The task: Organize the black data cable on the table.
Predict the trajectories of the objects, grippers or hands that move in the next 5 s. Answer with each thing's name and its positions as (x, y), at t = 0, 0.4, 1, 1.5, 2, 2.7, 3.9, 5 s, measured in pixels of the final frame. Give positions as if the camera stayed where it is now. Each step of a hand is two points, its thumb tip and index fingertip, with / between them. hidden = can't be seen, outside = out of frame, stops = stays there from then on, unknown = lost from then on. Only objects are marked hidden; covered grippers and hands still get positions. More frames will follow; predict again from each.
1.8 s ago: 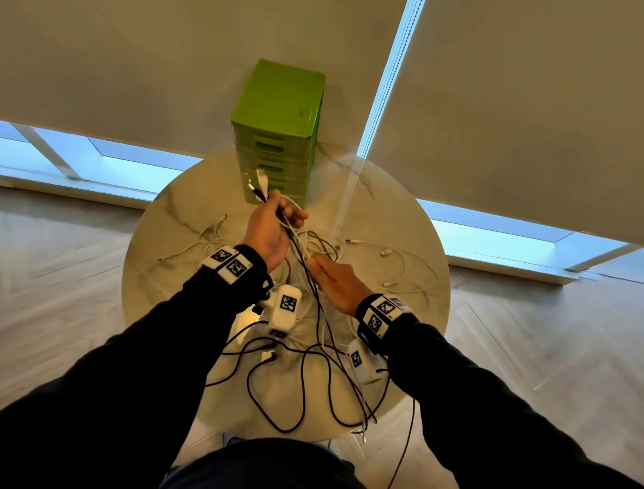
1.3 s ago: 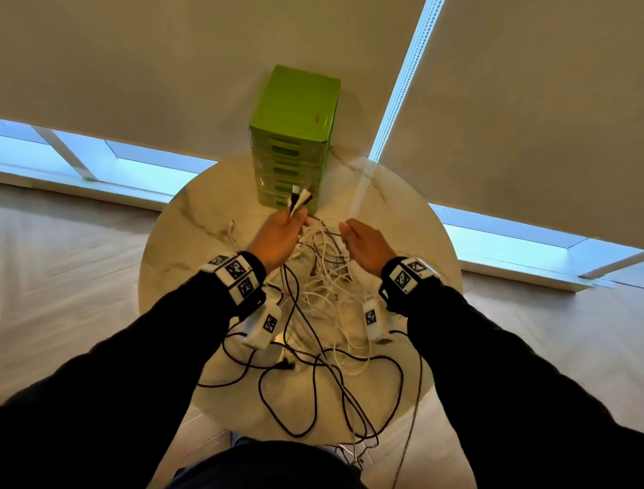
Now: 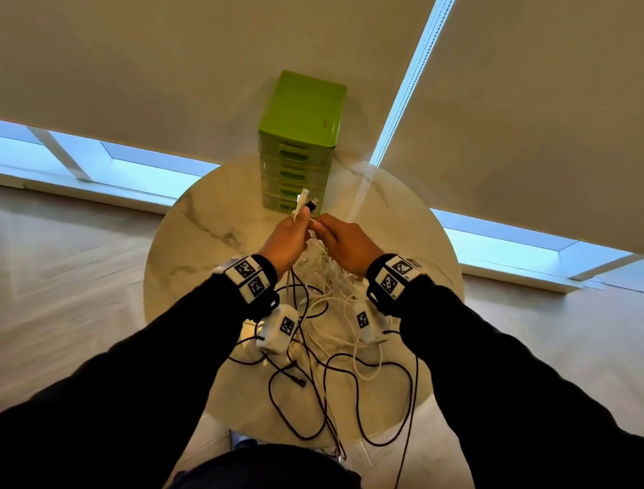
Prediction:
bundle of black and white data cables: (295, 272) (290, 252) (306, 259) (414, 304) (466, 376) (466, 368) (469, 358) (352, 325)
left hand: (305, 206)/(319, 225) (287, 183)/(295, 199) (316, 184)/(317, 190) (459, 246)/(456, 263) (523, 323)/(515, 353) (509, 309)/(508, 338) (500, 290)/(490, 314) (374, 252)/(363, 271)
right hand: (316, 224)/(317, 235) (332, 256)/(340, 273) (341, 271)/(347, 259) (499, 338)/(489, 346) (454, 387)/(456, 373) (461, 378)/(465, 355) (447, 393)/(464, 436) (375, 355)/(372, 347)

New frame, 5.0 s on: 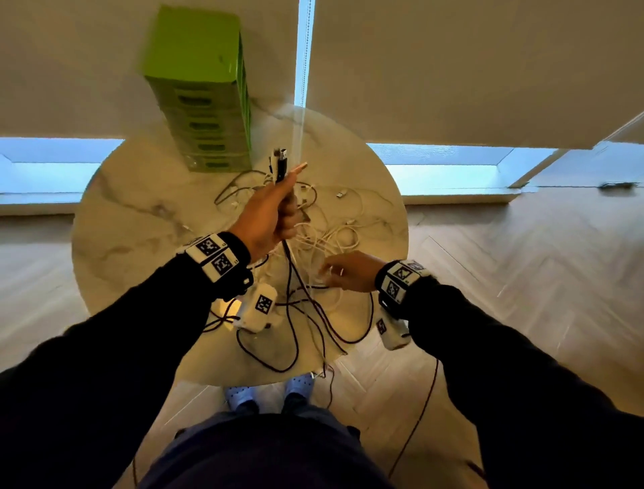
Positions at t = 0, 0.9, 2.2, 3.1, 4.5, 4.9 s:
bundle of black and white data cables: (288, 252) (269, 242) (317, 232) (286, 240) (240, 217) (234, 223)
white data cable: hidden (339, 212) (347, 204) (305, 211) (248, 222) (259, 199)
left hand: (293, 176)/(284, 197) (267, 172)/(261, 191) (326, 181)/(331, 183) (287, 184)/(298, 193) (206, 147)/(225, 142) (230, 149)/(248, 167)
right hand: (326, 281)/(324, 276) (298, 262)/(294, 260) (351, 196)/(355, 194) (299, 224)/(294, 215) (285, 240)/(294, 255) (300, 199)/(304, 217)

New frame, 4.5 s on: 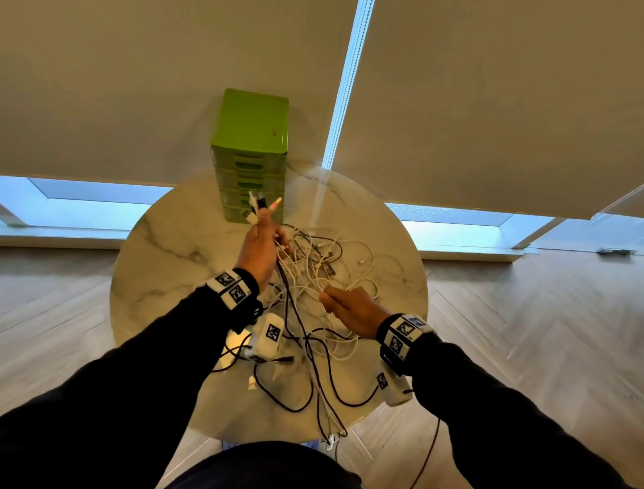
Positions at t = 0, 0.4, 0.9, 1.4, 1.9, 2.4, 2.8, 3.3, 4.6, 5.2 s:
bundle of black and white data cables: (283, 272) (278, 277) (293, 270) (290, 277) (296, 281) (276, 248) (270, 268) (276, 278) (341, 285) (402, 312)
white data cable: (307, 282) (315, 261) (304, 260) (328, 244) (317, 257) (311, 248) (309, 223) (302, 243) (391, 288) (473, 334)
left hand: (263, 210)/(276, 205) (282, 212)/(296, 228) (277, 215)/(288, 212) (297, 213)/(305, 225) (308, 222)/(313, 241) (260, 184)/(265, 199) (284, 204)/(287, 215) (298, 216)/(298, 230) (382, 223)/(383, 221) (433, 249)/(436, 265)
right hand: (322, 295)/(329, 310) (336, 257)/(338, 273) (301, 285)/(306, 295) (342, 244)/(346, 259) (311, 235)/(311, 244) (325, 277)/(330, 291) (314, 230)/(315, 249) (294, 243)/(295, 257) (358, 310)/(362, 308) (471, 366)/(464, 367)

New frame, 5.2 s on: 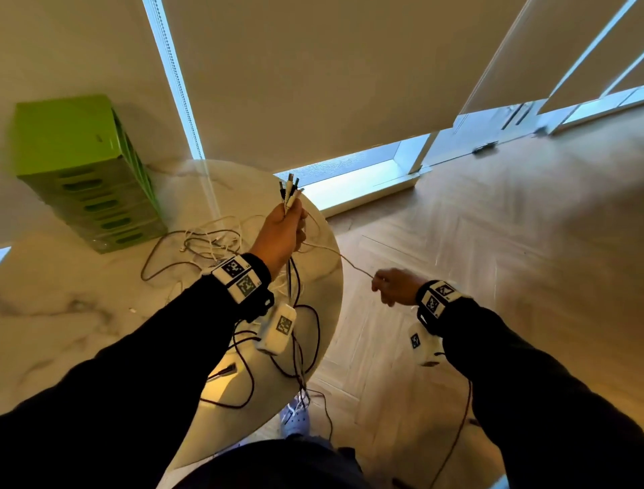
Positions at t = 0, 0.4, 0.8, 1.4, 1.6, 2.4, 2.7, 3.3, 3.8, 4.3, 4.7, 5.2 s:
bundle of black and white data cables: (292, 267) (307, 279) (303, 278) (310, 275) (305, 271) (314, 266) (324, 264) (305, 242) (312, 242) (315, 244) (299, 252) (235, 273)
white data cable: (347, 259) (323, 276) (320, 256) (339, 293) hidden hidden hidden hidden hidden hidden hidden hidden
left hand: (296, 198)/(305, 212) (315, 215)/(325, 232) (309, 211)/(317, 225) (314, 207)/(322, 216) (306, 203)/(316, 202) (313, 204)/(321, 215) (321, 218)/(312, 232) (314, 209)/(298, 183) (326, 200)/(316, 198) (312, 207)/(323, 234) (269, 192)/(269, 215) (207, 210)/(212, 226)
right hand: (378, 286)/(374, 290) (321, 306)/(310, 287) (322, 255)/(322, 271) (318, 293)/(321, 257) (314, 274)/(307, 261) (321, 298)/(328, 258) (305, 280)/(327, 297) (304, 244)/(305, 264) (315, 243)/(313, 267) (307, 250)/(311, 264) (336, 270)/(349, 278) (302, 327)/(292, 321)

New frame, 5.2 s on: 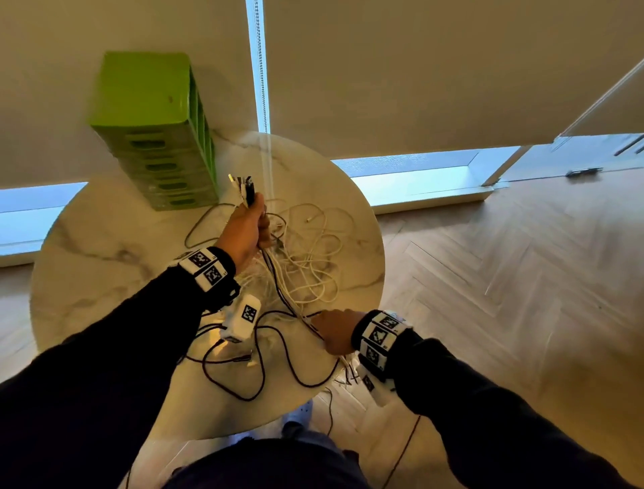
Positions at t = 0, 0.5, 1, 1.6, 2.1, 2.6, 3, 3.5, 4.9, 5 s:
bundle of black and white data cables: (272, 267) (265, 252) (259, 252) (263, 246) (245, 255) (221, 243) (203, 246) (232, 234) (201, 220) (189, 218)
white data cable: (327, 247) (327, 247) (327, 247) (284, 212) (247, 232) (244, 230) (246, 214) (230, 212) (236, 209) (228, 205)
left hand: (258, 196)/(259, 215) (254, 195)/(254, 211) (250, 200)/(253, 216) (247, 198)/(244, 203) (226, 187)/(239, 200) (180, 172)/(200, 198) (178, 159)/(196, 189) (184, 166)/(205, 183) (155, 143)/(171, 157) (135, 134)/(151, 146)
right hand: (326, 340)/(318, 328) (308, 213)/(305, 208) (303, 209)/(300, 203) (273, 171)/(268, 172) (242, 234)/(234, 228) (261, 241)/(266, 255) (271, 205)/(278, 223) (226, 213)/(238, 233) (264, 221)/(278, 240) (267, 219)/(280, 237)

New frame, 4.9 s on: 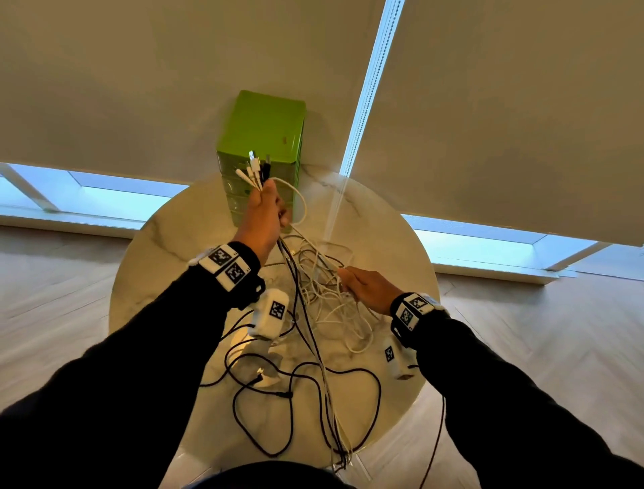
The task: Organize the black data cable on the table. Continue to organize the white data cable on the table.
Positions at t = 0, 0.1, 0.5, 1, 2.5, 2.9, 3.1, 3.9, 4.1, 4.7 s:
bundle of black and white data cables: (288, 257) (280, 254) (296, 294) (288, 281) (415, 360) (417, 373) (407, 368) (422, 360) (432, 362) (460, 387)
white data cable: (317, 252) (312, 247) (315, 261) (320, 259) (449, 377) (447, 348) (471, 337) (464, 397) (447, 421) hidden
left hand: (270, 182)/(280, 197) (258, 172)/(269, 186) (306, 216)/(311, 229) (284, 195)/(292, 206) (460, 293)/(458, 308) (459, 302)/(455, 322) (447, 296)/(441, 314) (456, 285)/(455, 304) (471, 290)/(469, 312) (502, 331)/(486, 344)
right hand: (338, 269)/(347, 290) (341, 267)/(349, 287) (318, 228)/(316, 248) (344, 284)/(351, 300) (460, 412)/(470, 369) (447, 367)/(437, 381) (490, 366)/(475, 369) (455, 371)/(448, 363) (432, 376)/(426, 379) (429, 402)/(436, 427)

